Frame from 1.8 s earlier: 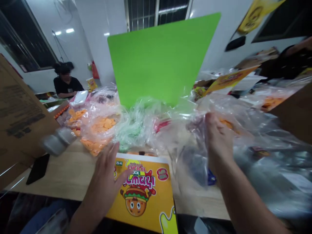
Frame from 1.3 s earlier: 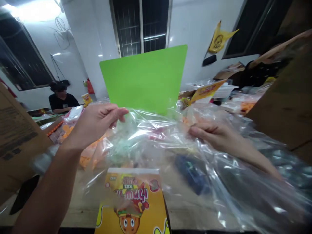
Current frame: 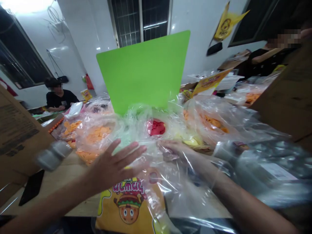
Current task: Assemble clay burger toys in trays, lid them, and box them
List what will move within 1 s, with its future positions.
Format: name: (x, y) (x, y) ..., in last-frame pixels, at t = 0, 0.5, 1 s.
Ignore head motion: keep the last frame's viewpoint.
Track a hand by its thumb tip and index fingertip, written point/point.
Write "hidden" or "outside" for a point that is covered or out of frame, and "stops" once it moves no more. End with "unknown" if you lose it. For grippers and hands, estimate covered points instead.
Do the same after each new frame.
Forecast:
clear plastic wrapping bag: (165, 160) (187, 166) (157, 159)
left hand: (133, 167)/(145, 165) (142, 120)/(142, 121) (120, 121)/(116, 129)

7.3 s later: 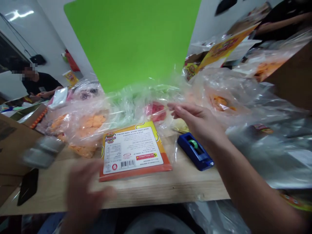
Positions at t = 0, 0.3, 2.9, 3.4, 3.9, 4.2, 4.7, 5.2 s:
clear plastic wrapping bag: (144, 138) (146, 130) (132, 157) (143, 157) (140, 152) (138, 153) stops
right hand: (176, 107)/(170, 109) (185, 88)/(178, 94) (206, 181)/(196, 186) (205, 184)/(199, 185) (187, 161)/(183, 159) (198, 167)/(186, 149) (185, 159)/(186, 157) (192, 175)/(190, 170)

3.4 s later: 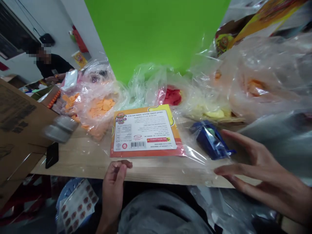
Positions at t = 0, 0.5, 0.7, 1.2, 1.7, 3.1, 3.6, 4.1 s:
clear plastic wrapping bag: (154, 140) (151, 135) (150, 135) (148, 135) (147, 134) (148, 135) (150, 133) (148, 132)
left hand: (123, 164)/(124, 167) (104, 157)/(106, 158) (89, 154)/(88, 157) (88, 150)/(90, 145) (84, 160)/(92, 148) (101, 155)/(99, 154) (113, 134)/(112, 128) (98, 129)/(109, 124)
right hand: (222, 171)/(214, 171) (203, 146)/(198, 144) (219, 153)/(204, 134) (200, 145)/(201, 144) (207, 161)/(204, 156) (219, 161)/(208, 153) (174, 134)/(177, 130) (196, 123)/(185, 116)

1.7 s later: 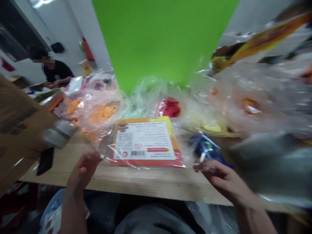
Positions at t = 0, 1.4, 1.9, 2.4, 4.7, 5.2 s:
yellow burger toy box: (145, 142) (145, 142) (147, 142) (144, 142) (141, 190) (132, 174)
clear plastic wrapping bag: (148, 145) (148, 146) (151, 144) (149, 143) (143, 183) (134, 174)
left hand: (84, 167)/(92, 155) (100, 163)/(98, 162) (114, 142)/(114, 136) (102, 137)/(111, 132) (117, 217)/(119, 212) (90, 224)/(100, 213)
right hand: (207, 177)/(204, 171) (219, 178)/(208, 169) (174, 147)/(177, 142) (196, 138)/(186, 130) unknown

